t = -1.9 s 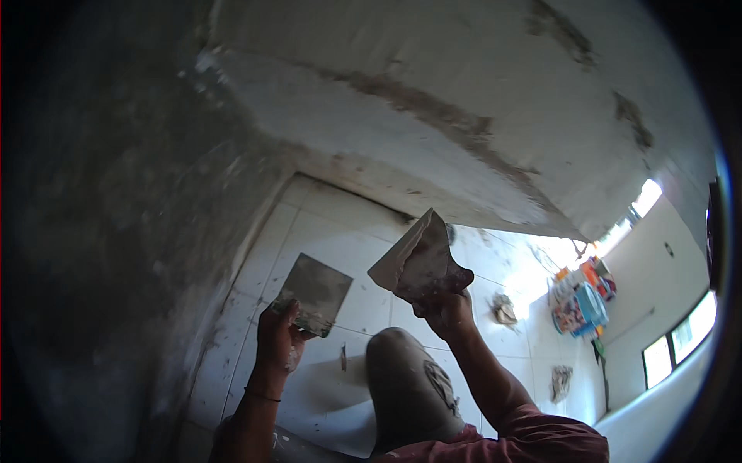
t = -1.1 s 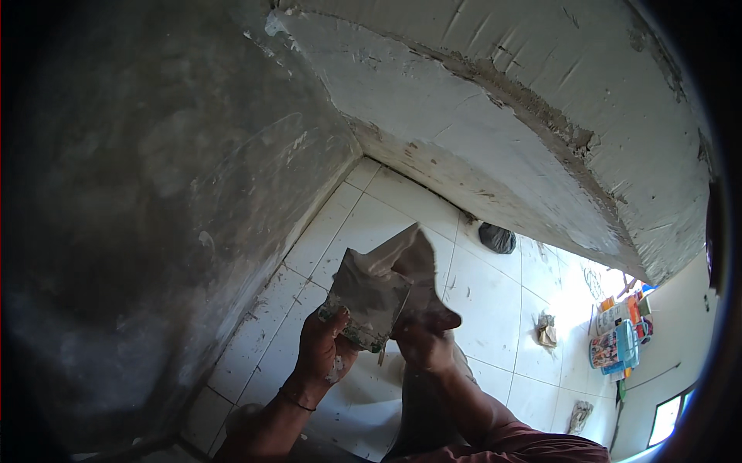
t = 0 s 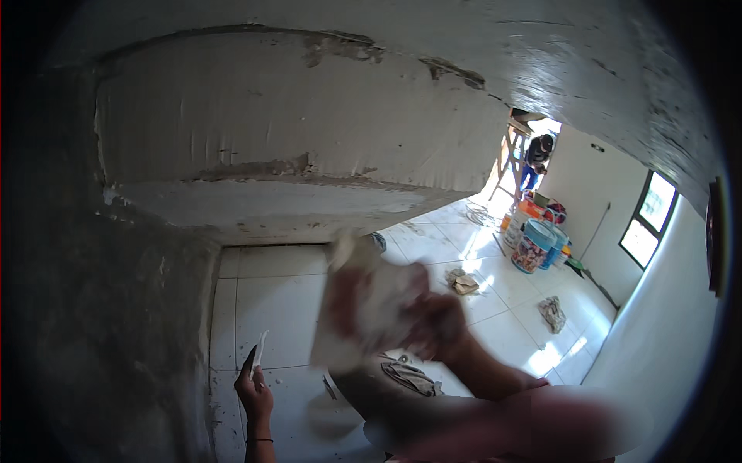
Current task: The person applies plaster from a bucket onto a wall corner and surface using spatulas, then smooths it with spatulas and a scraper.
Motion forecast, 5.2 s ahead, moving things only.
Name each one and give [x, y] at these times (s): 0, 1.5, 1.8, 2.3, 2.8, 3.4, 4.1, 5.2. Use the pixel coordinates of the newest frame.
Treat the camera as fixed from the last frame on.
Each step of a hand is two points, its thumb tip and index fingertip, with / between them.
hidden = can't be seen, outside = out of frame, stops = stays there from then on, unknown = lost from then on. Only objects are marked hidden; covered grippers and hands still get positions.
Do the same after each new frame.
wide red plastic spatula: [369, 306] [502, 128] [464, 96] [342, 56] [191, 60] [120, 107] [129, 111] [386, 165]
square metal scraper with green edge: [259, 352] [270, 360] [261, 362] [262, 361] [258, 361] [258, 356] [266, 353] [275, 360]
left hand: [257, 367]/[255, 351] [270, 371]/[267, 359] [261, 373]/[258, 362] [262, 373]/[258, 361] [257, 372]/[254, 360] [258, 366]/[253, 350] [265, 366]/[262, 351] [275, 368]/[272, 356]
right hand: [411, 301]/[393, 306] [493, 151]/[504, 125] [443, 120]/[455, 102] [322, 92]/[330, 64] [154, 99]/[168, 70] [89, 171]/[81, 142] [122, 180]/[102, 146] [400, 205]/[380, 184]

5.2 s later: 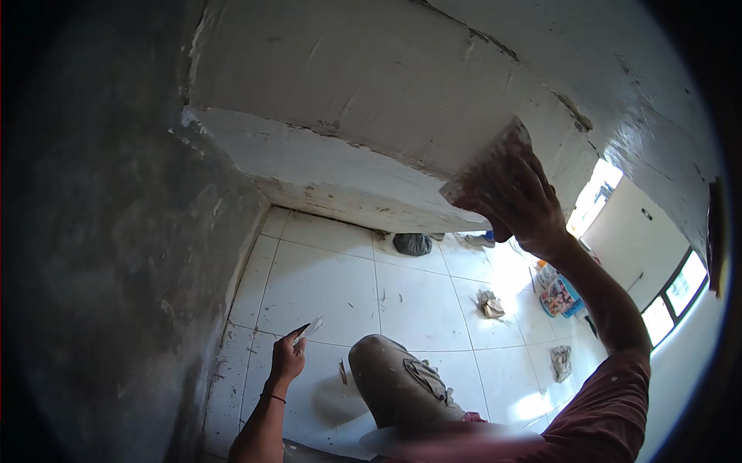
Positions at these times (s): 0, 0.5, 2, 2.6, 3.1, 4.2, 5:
wide red plastic spatula: [493, 176] [577, 187] [506, 183] [507, 288] [399, 269] [335, 256] [271, 181]
square metal scraper with green edge: [307, 331] [310, 334] [314, 308] [355, 311] [365, 303] [277, 344] [211, 395]
left hand: [305, 339]/[305, 327] [305, 342]/[306, 329] [310, 312]/[310, 305] [349, 312]/[349, 306] [363, 313]/[358, 304] [274, 364]/[278, 343] [213, 406]/[203, 394]
right hand: [493, 217]/[484, 192] [562, 212]/[573, 183] [505, 225]/[501, 201] [506, 301]/[507, 288] [410, 287]/[402, 273] [341, 263]/[332, 253] [262, 192]/[271, 180]

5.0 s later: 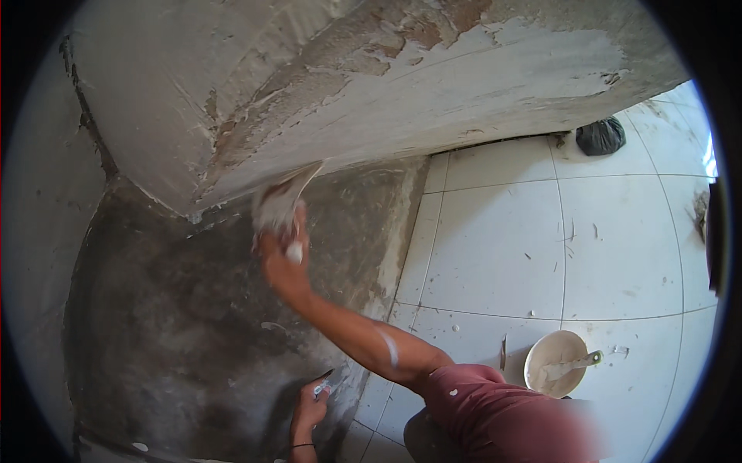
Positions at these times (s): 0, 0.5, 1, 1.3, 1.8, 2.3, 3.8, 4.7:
wide red plastic spatula: [281, 206] [401, 168] [431, 272] [492, 276] [499, 311] [532, 320] [518, 304] [512, 367]
square metal scraper with green edge: [329, 381] [342, 382] [405, 323] [473, 309] [486, 335] [514, 334] [490, 317] [487, 330]
green-handled putty knife: [573, 366] [573, 366] [573, 366] [573, 366] [564, 381] [551, 369] [581, 365] [564, 338]
left hand: [326, 390]/[324, 380] [332, 390]/[334, 377] [396, 332]/[406, 322] [480, 301]/[488, 284] [494, 325]/[499, 318] [524, 331]/[531, 340] [501, 315]/[507, 313] [486, 348]/[499, 334]
right hand: [266, 229]/[289, 200] [388, 171]/[401, 163] [446, 283]/[440, 285] [506, 288]/[510, 287] [577, 385]/[583, 368] [570, 371]/[572, 365] [601, 350]/[599, 354] [589, 333]/[586, 320]

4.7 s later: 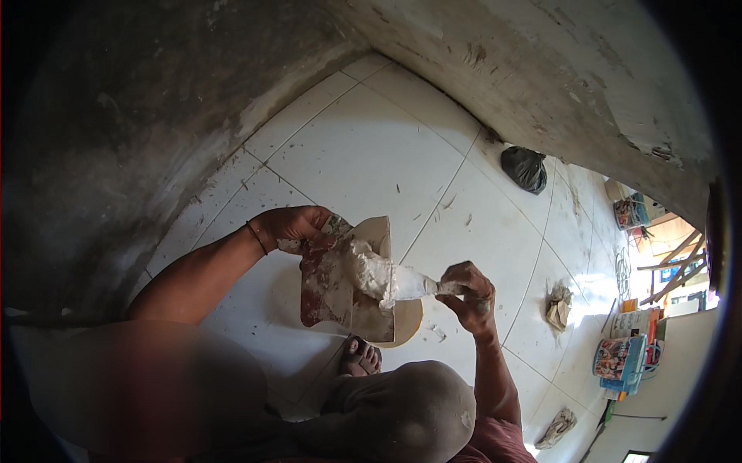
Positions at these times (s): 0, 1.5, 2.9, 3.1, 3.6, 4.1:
wide red plastic spatula: [345, 284] [422, 84] [411, 0] outside [461, 99] [469, 118]
square metal scraper with green edge: [336, 227] [105, 196] [103, 210] [108, 207] [119, 200] [122, 203]
green-handled putty knife: [415, 285] [433, 325] stops
left hand: [327, 246]/[346, 240] [90, 203]/[99, 197] [90, 214]/[97, 209] [95, 209]/[103, 206] [107, 199]/[113, 199] [112, 203]/[116, 202]
right hand: [438, 297]/[446, 283] [419, 103]/[426, 86] outside outside [453, 99]/[465, 110] [458, 121]/[467, 125]

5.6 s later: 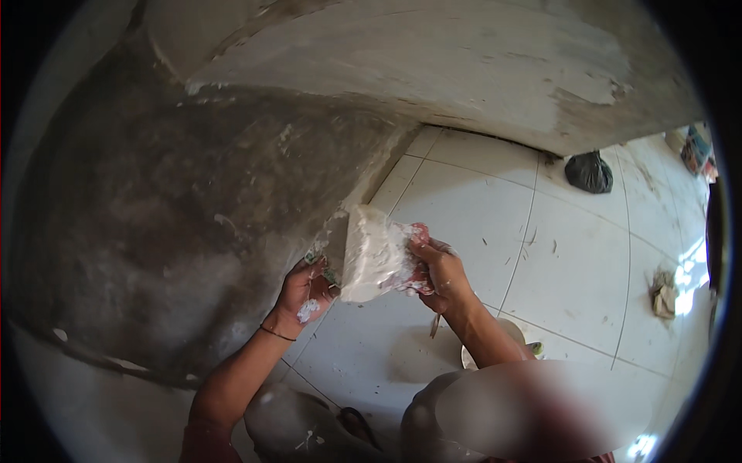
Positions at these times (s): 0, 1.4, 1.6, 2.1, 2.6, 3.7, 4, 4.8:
wide red plastic spatula: [380, 255] [363, 255] [381, 229] [339, 262] [363, 245] [559, 168] [554, 149] [583, 166]
square metal scraper with green edge: [329, 249] [311, 243] [281, 223] [305, 236] hidden [283, 287] [270, 291] [289, 290]
left hand: [315, 263]/[329, 250] [288, 256]/[299, 234] [276, 255]/[274, 231] [316, 268]/[290, 229] [324, 287]/[325, 264] [279, 300]/[278, 287] [265, 305]/[264, 292] [284, 302]/[285, 293]
right hand: [414, 237]/[401, 236] [351, 270]/[340, 253] [402, 248]/[397, 228] [368, 242]/[352, 240] [415, 241]/[384, 225] [555, 169]/[564, 165] [550, 155]/[557, 147] [562, 168]/[609, 159]

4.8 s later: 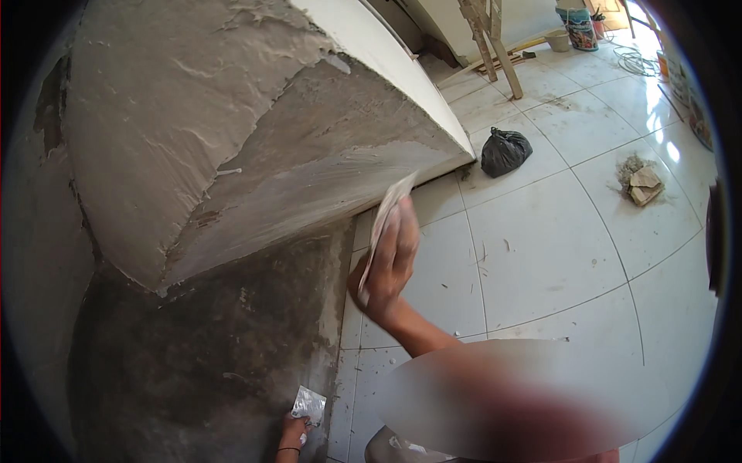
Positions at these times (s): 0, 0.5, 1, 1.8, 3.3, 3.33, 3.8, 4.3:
wide red plastic spatula: [384, 229] [399, 215] [290, 218] [345, 239] [362, 270] [365, 254] [200, 268] [283, 288]
square metal scraper with green edge: [308, 406] [313, 409] [313, 405] [320, 398] [333, 392] [333, 392] [331, 398] [332, 401]
left hand: [309, 417]/[306, 409] [311, 420]/[310, 412] [312, 415]/[311, 410] [320, 410]/[317, 401] [332, 406]/[330, 393] [332, 407]/[329, 394] [329, 412]/[327, 399] [330, 414]/[327, 402]
right hand: [377, 240]/[395, 208] [380, 231]/[404, 199] [284, 258]/[301, 174] [330, 268]/[354, 217] [344, 262]/[358, 233] [341, 255]/[362, 220] [210, 287]/[191, 260] [286, 287]/[282, 273]

